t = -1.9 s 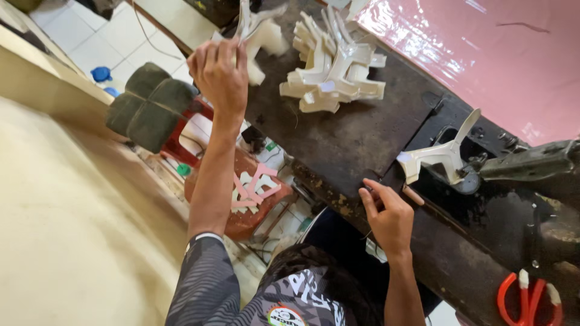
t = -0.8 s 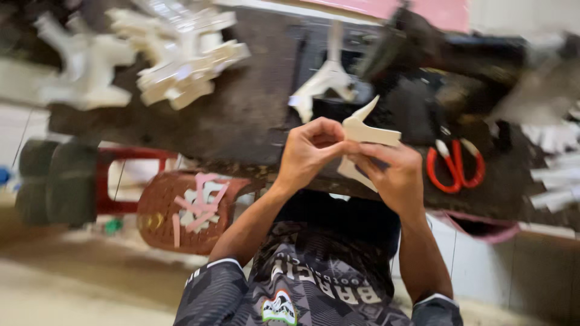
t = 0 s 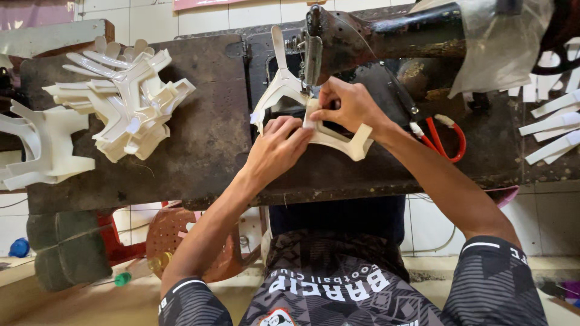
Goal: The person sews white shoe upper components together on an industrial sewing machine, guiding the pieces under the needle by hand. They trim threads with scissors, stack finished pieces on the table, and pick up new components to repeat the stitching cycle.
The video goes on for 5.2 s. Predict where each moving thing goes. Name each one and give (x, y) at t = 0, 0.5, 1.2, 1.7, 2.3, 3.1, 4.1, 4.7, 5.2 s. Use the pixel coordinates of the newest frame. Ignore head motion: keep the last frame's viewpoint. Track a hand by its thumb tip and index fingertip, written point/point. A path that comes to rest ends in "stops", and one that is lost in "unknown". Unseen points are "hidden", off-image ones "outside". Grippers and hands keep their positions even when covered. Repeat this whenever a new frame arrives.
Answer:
white shoe upper with strap: (283, 82) (283, 82) (283, 82) (283, 82) (283, 82) (283, 82) (278, 17) (208, 53) (27, 27)
white shoe upper piece: (331, 139) (357, 124) (374, 112) (382, 83) (376, 78) (379, 68) stops
red-handled scissors: (426, 122) (426, 122) (426, 122) (426, 122) (426, 122) (445, 117) (391, 59) (448, 85) (463, 105)
left hand: (305, 140)/(311, 130) (332, 127)/(338, 114) (353, 110)/(355, 98) (361, 83)/(359, 73) (354, 75)/(351, 67) (336, 57)/(334, 48) outside (181, 71)/(181, 74) outside
right hand: (313, 117)/(326, 99) (345, 101)/(341, 83) (363, 78)/(360, 67) outside (428, 41)/(436, 9) (488, 106)/(510, 66) (396, 74)/(420, 49) (448, 120)/(477, 90) (452, 133)/(483, 100)

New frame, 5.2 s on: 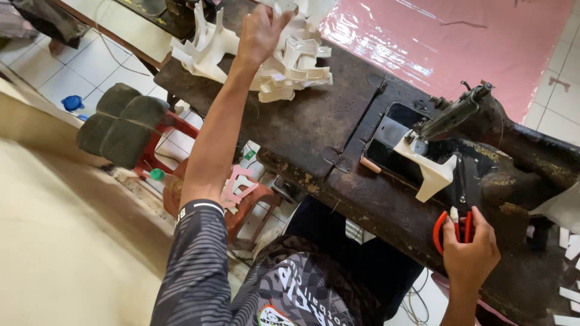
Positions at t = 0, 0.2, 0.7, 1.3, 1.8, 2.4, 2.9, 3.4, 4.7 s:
white shoe upper piece: (430, 168) (430, 168) (430, 168) (437, 146) (440, 144) (436, 147) (440, 144) (437, 145) (427, 144)
red-handled scissors: (462, 208) (464, 202) (483, 214) (491, 199) stops
left hand: (292, 11)/(273, 24) (278, 14)/(266, 12) (373, 141)/(373, 137) (416, 147)/(429, 133) (409, 140)/(427, 128) (409, 141)/(427, 132) (415, 135)/(434, 126) (409, 135)/(431, 124) (413, 132)/(426, 119)
right hand: (448, 218)/(473, 211) (452, 213)/(475, 206) (471, 226)/(495, 222) (442, 155)/(448, 152) (420, 140)/(428, 140) (419, 147)/(426, 146) (418, 144)/(427, 141) (416, 143)/(420, 139) (423, 140)/(428, 134)

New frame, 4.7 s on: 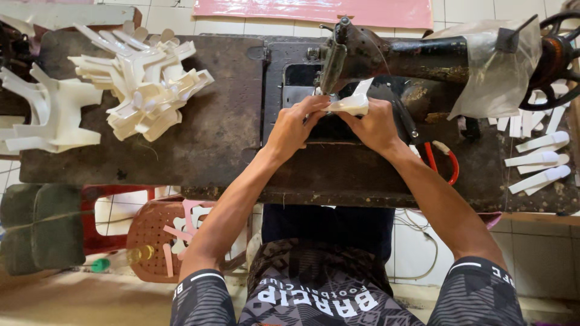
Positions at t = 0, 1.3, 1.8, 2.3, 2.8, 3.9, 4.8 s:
white shoe upper piece: (346, 106) (361, 96) (366, 92) (377, 83) (363, 88) (363, 88) (364, 95)
left hand: (324, 112)/(328, 95) (349, 104)/(358, 79) (350, 99)/(360, 82) (359, 102)/(367, 83) (302, 140)/(302, 122) (51, 94)/(28, 97) (333, 110)/(336, 93)
right hand: (337, 112)/(339, 104) (358, 102)/(365, 92) (358, 103)/(364, 89) (357, 99)/(366, 94) (299, 143)/(302, 134) (199, 127)/(199, 119) (360, 115)/(373, 110)

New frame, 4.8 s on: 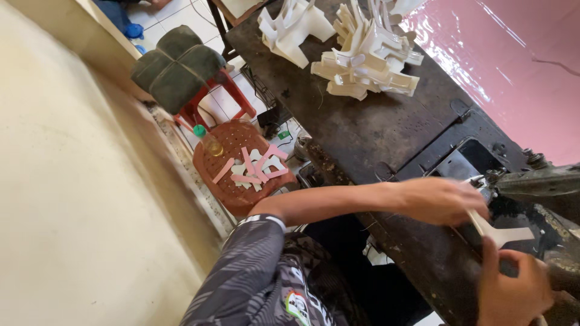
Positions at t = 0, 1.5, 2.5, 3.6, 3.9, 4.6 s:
white shoe upper piece: (484, 226) (489, 219) (469, 208) (472, 208) (470, 210) (475, 202)
left hand: (466, 221)/(485, 213) (515, 231)/(541, 226) (520, 234)/(549, 226) (519, 217)/(541, 214) (521, 212)/(541, 210) (518, 231)/(546, 227)
right hand: (485, 247)/(501, 255) (518, 233)/(527, 226) (553, 216)/(548, 213) outside/(575, 209) (562, 228)/(564, 243) (532, 253)/(541, 249)

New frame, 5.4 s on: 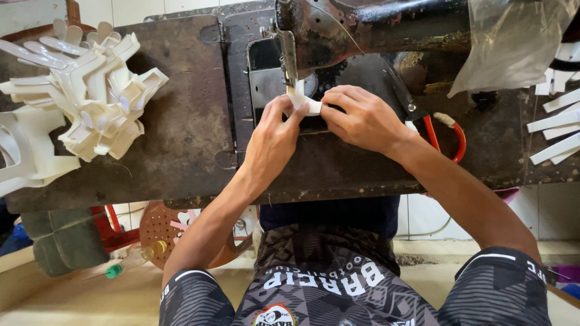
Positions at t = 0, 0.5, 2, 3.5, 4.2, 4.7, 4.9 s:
white shoe upper piece: (299, 99) (301, 95) (286, 84) (256, 91) (245, 63) (242, 66) (237, 66)
left hand: (291, 125)/(304, 104) (291, 110)/(302, 100) (288, 95)/(286, 70) (292, 104)/(273, 88) (282, 96)/(272, 82) (226, 66)/(217, 54) (220, 67)/(208, 53)
right hand: (329, 120)/(321, 108) (329, 119)/(321, 107) (322, 64)/(321, 65) (321, 82)/(325, 77) (553, 33)/(547, 39) unknown

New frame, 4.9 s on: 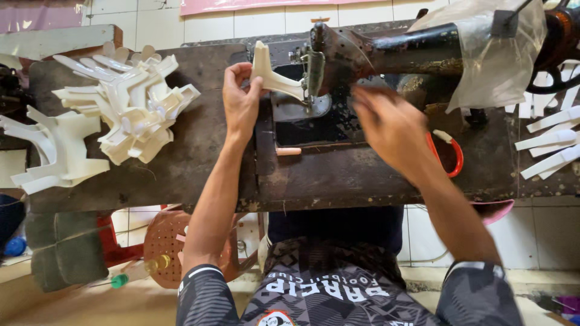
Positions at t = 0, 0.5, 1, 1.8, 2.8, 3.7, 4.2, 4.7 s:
white shoe upper piece: (272, 80) (274, 120) stops
white velcro strap: hidden hidden (561, 174) (545, 176) (444, 194) (414, 198) (408, 199) (411, 165)
left hand: (259, 79)/(250, 67) (284, 140)/(273, 118) (445, 188)/(461, 184) (475, 204)/(487, 199) (440, 187)/(437, 182) (410, 185)/(406, 178) (411, 186)/(417, 170) (382, 159)/(381, 136)
right hand: (369, 111)/(371, 100) (344, 116)/(341, 100) (547, 175)/(572, 181) (550, 176)/(552, 172) (444, 192)/(464, 188) (437, 203)/(456, 182) (433, 183)/(435, 175) (449, 154)/(454, 147)

